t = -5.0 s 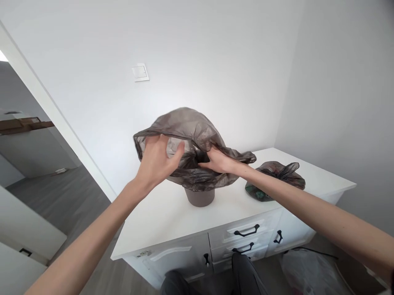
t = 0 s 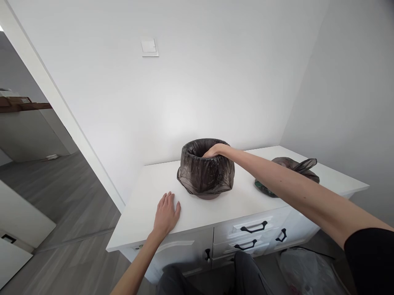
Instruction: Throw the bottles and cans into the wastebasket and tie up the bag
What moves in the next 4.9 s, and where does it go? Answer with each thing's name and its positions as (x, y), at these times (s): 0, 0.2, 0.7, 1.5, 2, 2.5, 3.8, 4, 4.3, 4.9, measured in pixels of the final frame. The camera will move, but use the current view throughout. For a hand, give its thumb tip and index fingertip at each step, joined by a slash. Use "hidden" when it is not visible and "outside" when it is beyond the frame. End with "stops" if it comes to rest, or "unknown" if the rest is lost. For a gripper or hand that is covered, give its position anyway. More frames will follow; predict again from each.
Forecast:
black plastic bin liner: (206, 168) (205, 167) (213, 161) (255, 143) stops
mauve wastebasket: (206, 170) (206, 170) (213, 164) (255, 147) stops
translucent black garbage bag: (286, 175) (286, 175) (286, 175) (286, 175) (286, 175) (286, 175) (285, 176) (273, 180) (240, 184) (222, 184)
left hand: (178, 203)/(174, 195) (178, 203)/(175, 195) (179, 202)/(176, 194) (179, 200)/(176, 194) (178, 202)/(173, 191) (168, 204)/(155, 190) (169, 204)/(160, 194) (169, 205)/(161, 195) stops
right hand: (196, 168)/(204, 166) (193, 156)/(201, 163) (220, 160)/(221, 156) (237, 169)/(233, 159) (227, 191)/(225, 184) (228, 197)/(226, 188) (282, 184)/(281, 179) (267, 190)/(266, 187) (241, 196)/(239, 192) (235, 198)/(230, 188)

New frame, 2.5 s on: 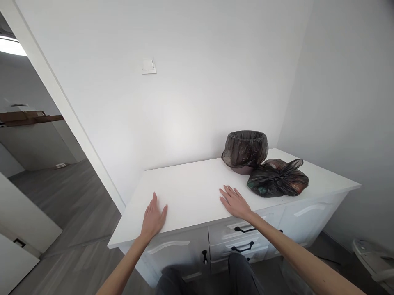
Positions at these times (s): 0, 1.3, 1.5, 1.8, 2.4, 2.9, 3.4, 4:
translucent black garbage bag: (278, 179) (273, 176) (261, 180) (230, 185) (213, 185) stops
left hand: (165, 205)/(154, 192) (166, 204)/(158, 196) (165, 206)/(159, 197) (166, 207)/(160, 198) (166, 208)/(160, 197) (167, 208)/(162, 199) (167, 208)/(162, 199) (174, 204)/(173, 195)
right hand: (221, 198)/(220, 190) (271, 185)/(271, 180) (257, 191)/(257, 188) (231, 196)/(230, 193) (225, 198)/(220, 188) (227, 197)/(225, 195) (228, 198)/(225, 196) (226, 194)/(224, 189)

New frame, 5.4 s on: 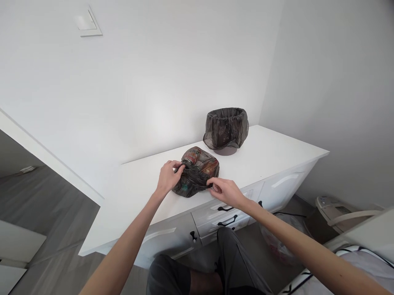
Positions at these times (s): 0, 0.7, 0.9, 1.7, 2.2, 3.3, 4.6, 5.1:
translucent black garbage bag: (196, 172) (193, 177) (195, 179) (194, 184) (192, 179) (187, 175) (185, 182) (183, 182)
clear bottle with teal cap: hidden hidden hidden hidden hidden (181, 175) (121, 176) (121, 166)
left hand: (183, 168)/(183, 166) (191, 200)/(191, 192) (191, 206)/(190, 204) (193, 206)/(189, 210) (183, 184)/(183, 181) (164, 180)/(165, 180) (85, 175)/(86, 172) (118, 154)/(114, 159)
right hand: (213, 190)/(209, 186) (209, 205)/(202, 203) (200, 201)/(196, 202) (212, 193)/(204, 178) (208, 184)/(201, 165) (205, 187)/(204, 163) (200, 190)/(201, 167) (201, 189)/(202, 167)

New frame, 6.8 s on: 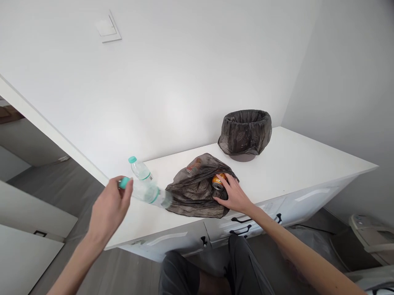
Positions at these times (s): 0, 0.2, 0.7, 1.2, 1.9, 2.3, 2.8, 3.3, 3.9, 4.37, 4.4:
translucent black garbage bag: (199, 187) (197, 188) (197, 187) (199, 186) (196, 182) (200, 186) (199, 187) (200, 188) (204, 180) stops
clear bottle with teal cap: (148, 193) (127, 191) (132, 186) (130, 182) stops
orange soda can: (219, 181) (219, 181) (219, 181) (219, 181) (215, 176) (158, 205) (131, 209) (131, 205) stops
orange soda can: (195, 165) (195, 165) (195, 165) (195, 165) (195, 165) (195, 165) (195, 165) (195, 165) (196, 169) (197, 172) (198, 172)
left hand: (135, 185)/(129, 182) (121, 179)/(115, 180) (127, 172)/(119, 175) (163, 182)/(158, 173) (218, 183)/(210, 172) (160, 203)/(154, 201) (135, 201)/(124, 214) (164, 212)/(161, 200) (197, 175)/(192, 172) (199, 174)/(193, 168) (200, 175)/(193, 169)
right hand: (216, 195)/(217, 174) (216, 196)/(217, 175) (216, 195)/(217, 175) (218, 196)/(220, 172) (218, 193)/(225, 165) (217, 195)/(221, 168) (216, 195)/(220, 171) (217, 196)/(221, 171) (219, 194)/(222, 168) (219, 192)/(224, 165) (219, 192)/(224, 165)

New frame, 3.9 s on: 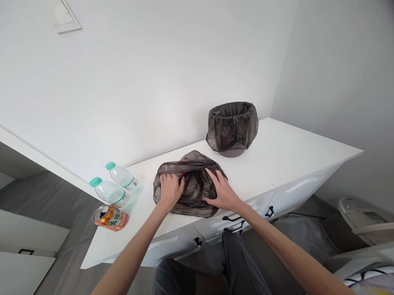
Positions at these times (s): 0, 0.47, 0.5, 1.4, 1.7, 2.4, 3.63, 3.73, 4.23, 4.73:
translucent black garbage bag: (190, 184) (192, 184) (192, 185) (197, 182) (196, 183) (192, 184) (197, 221) (202, 217) (204, 202) (208, 204)
orange soda can: (183, 172) (184, 175) (184, 175) (139, 190) (138, 193) (135, 194) stops
left hand: (183, 179)/(178, 176) (185, 178)/(178, 171) (185, 179)/(178, 172) (130, 194)/(134, 185) (129, 193)/(136, 188) (175, 203)/(178, 189) unknown
right hand: (206, 198)/(208, 169) (206, 196)/(209, 167) (206, 195)/(209, 166) (217, 186)/(224, 168) (214, 186)/(222, 168) (226, 177)/(227, 171) (238, 197)/(238, 194) (242, 195)/(241, 193) (248, 182)/(249, 183) (256, 179)/(257, 177)

